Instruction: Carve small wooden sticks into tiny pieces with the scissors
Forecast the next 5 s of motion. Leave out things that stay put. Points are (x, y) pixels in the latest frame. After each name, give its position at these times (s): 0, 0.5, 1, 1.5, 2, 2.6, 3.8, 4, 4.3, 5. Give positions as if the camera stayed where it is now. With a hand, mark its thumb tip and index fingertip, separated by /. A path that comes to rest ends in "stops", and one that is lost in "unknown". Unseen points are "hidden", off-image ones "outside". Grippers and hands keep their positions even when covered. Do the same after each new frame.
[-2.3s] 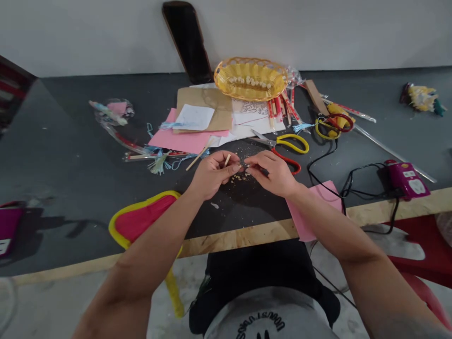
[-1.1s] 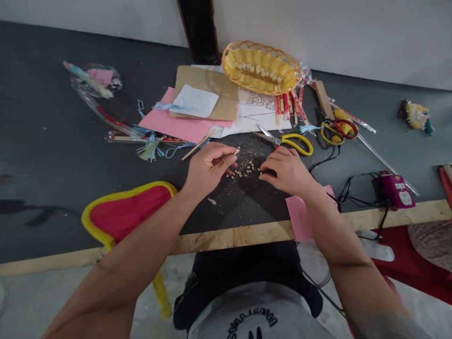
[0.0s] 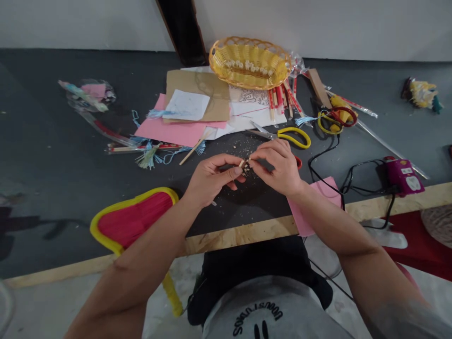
scissors with red and yellow handles: (278, 137) (278, 137) (278, 137) (278, 137) (278, 137) (278, 137) (275, 140) (280, 126) (251, 158) (247, 163)
short wooden stick: (240, 167) (239, 169) (239, 166) (231, 158) (236, 165) (240, 175) (227, 155) (227, 153) (224, 156) (225, 162)
left hand: (247, 171)/(244, 165) (241, 168)/(243, 169) (237, 166)/(242, 167) (236, 161)/(234, 156) (244, 164)/(241, 160) (248, 172)/(246, 170) (234, 154)/(229, 154) (233, 153)/(229, 155) (231, 152)/(227, 154) (232, 156)/(229, 157)
right hand: (250, 159)/(248, 162) (248, 164)/(245, 169) (257, 158)/(257, 165) (250, 167)/(247, 168) (248, 160)/(248, 162) (244, 169)/(246, 167) (281, 150)/(281, 133) (281, 143)/(285, 116) (250, 181)/(245, 143) (244, 185)/(239, 149)

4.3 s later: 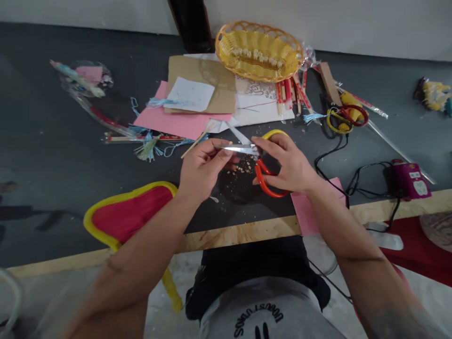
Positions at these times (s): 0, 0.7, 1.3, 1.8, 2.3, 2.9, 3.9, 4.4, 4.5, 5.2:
right hand: (254, 179)/(252, 139) (248, 183)/(244, 145) (248, 183)/(245, 147) (249, 181)/(245, 147) (247, 182)/(245, 146) (244, 188)/(243, 147) stops

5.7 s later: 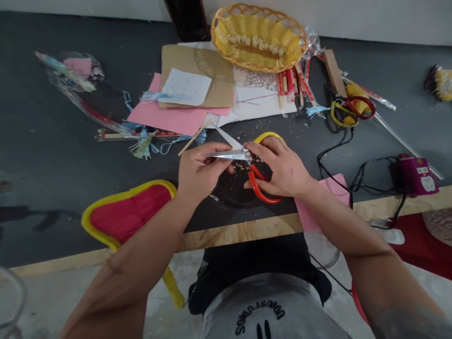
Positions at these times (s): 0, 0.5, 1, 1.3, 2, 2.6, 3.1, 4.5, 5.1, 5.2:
scissors with red and yellow handles: (252, 158) (252, 158) (252, 158) (251, 160) (252, 163) (251, 162) (260, 154) (286, 124) stops
short wooden stick: (229, 156) (230, 156) (229, 157) (228, 157) (227, 158) (226, 159) (224, 151) (222, 141) (215, 136) (215, 136)
left hand: (234, 154)/(234, 155) (236, 151)/(233, 152) (233, 154)/(235, 158) (234, 151)/(233, 160) (234, 151)/(235, 160) (237, 151)/(234, 163) (231, 146)/(231, 152) (221, 140)/(226, 142) (215, 136)/(222, 138) (216, 136)/(223, 138)
right hand: (242, 186)/(242, 146) (242, 184)/(243, 147) (242, 187)/(242, 147) (242, 184)/(243, 147) (243, 190)/(241, 149) (242, 186)/(242, 149) (250, 178)/(250, 137) (293, 109)/(295, 93) (274, 112)/(272, 117) (274, 109)/(273, 115)

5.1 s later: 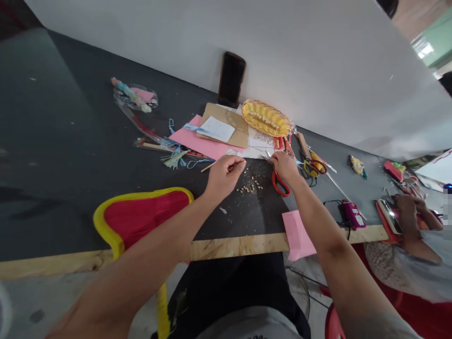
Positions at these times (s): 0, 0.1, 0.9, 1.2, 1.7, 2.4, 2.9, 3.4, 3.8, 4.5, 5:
scissors with red and yellow handles: (276, 167) (276, 167) (276, 167) (276, 167) (277, 169) (272, 169) (262, 177) (258, 180) (256, 181) (256, 182) (266, 176)
short wooden stick: (243, 163) (243, 163) (252, 181) (253, 181) (248, 183) stops
tiny wooden piece: hidden hidden (257, 179) (257, 178) (252, 173) (252, 171) (250, 165) (246, 169) (246, 170) (248, 170) (251, 168)
left hand: (244, 163)/(245, 166) (244, 163)/(245, 166) (255, 181)/(257, 182) (256, 180)/(255, 183) (249, 172)/(246, 173) (254, 172)/(250, 169) (252, 166)/(247, 164) (249, 169)/(243, 165) (250, 174)/(243, 165) (255, 171)/(245, 170) (255, 168)/(246, 167)
right hand: (272, 158)/(270, 161) (272, 156)/(271, 160) (262, 178)/(260, 179) (261, 181)/(256, 180) (277, 178)/(279, 165) (269, 179)/(277, 157) (258, 190)/(264, 165) (255, 192)/(261, 166) (254, 194)/(258, 168) (254, 193)/(258, 170) (259, 190)/(265, 165)

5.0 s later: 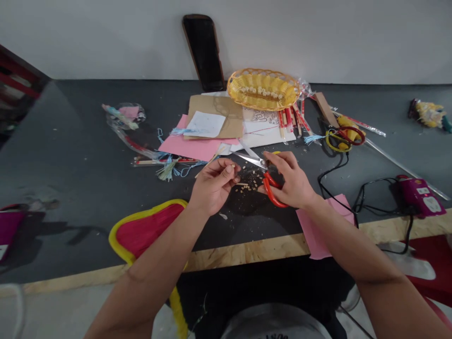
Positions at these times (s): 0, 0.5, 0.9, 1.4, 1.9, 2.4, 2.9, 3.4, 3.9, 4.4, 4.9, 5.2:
scissors with red and yellow handles: (268, 169) (258, 176) (258, 177) (260, 175) (276, 160) (272, 162) (263, 173) (259, 176) (259, 176) (258, 177) (257, 179) (277, 158)
left hand: (238, 169)/(232, 168) (242, 173)/(232, 172) (242, 175)/(232, 172) (240, 172)/(232, 171) (241, 178)/(246, 180) (240, 169)/(244, 170) (237, 168)/(230, 165) (238, 170)/(229, 167) (241, 172)/(225, 162) (239, 168)/(217, 156) (238, 168)/(215, 157) (241, 171)/(230, 161)
right hand: (257, 190)/(260, 156) (252, 195)/(252, 163) (252, 195)/(251, 164) (253, 189)/(256, 162) (266, 169)/(272, 148) (262, 172)/(269, 150) (257, 188)/(258, 160) (254, 191)/(255, 162) (255, 189)/(255, 162) (254, 190)/(254, 164) (253, 191)/(253, 169) (266, 170)/(272, 150)

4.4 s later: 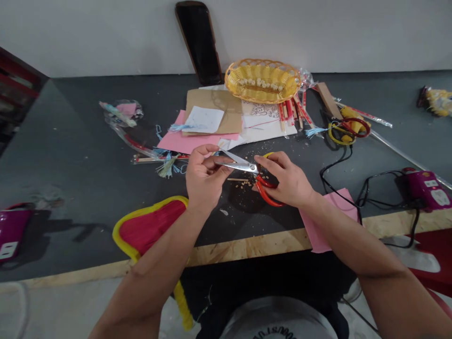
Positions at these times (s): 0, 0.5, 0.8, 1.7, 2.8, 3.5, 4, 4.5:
scissors with red and yellow handles: (258, 171) (258, 174) (277, 151) (277, 149) (272, 157) (261, 168) stops
tiny wooden piece: (233, 165) (233, 166) (240, 165) hidden (241, 156) (235, 161) stops
left hand: (238, 163)/(216, 151) (237, 163)/(214, 152) (240, 166)/(229, 156) (251, 165)/(255, 164) (243, 160)/(237, 154) (240, 163)/(229, 154) stops
right hand: (254, 185)/(253, 159) (254, 186)/(253, 164) (267, 164)/(273, 143) (269, 158)/(275, 139) (265, 166)/(269, 145) (257, 181)/(258, 154) (262, 177)/(257, 156) (264, 176)/(257, 155)

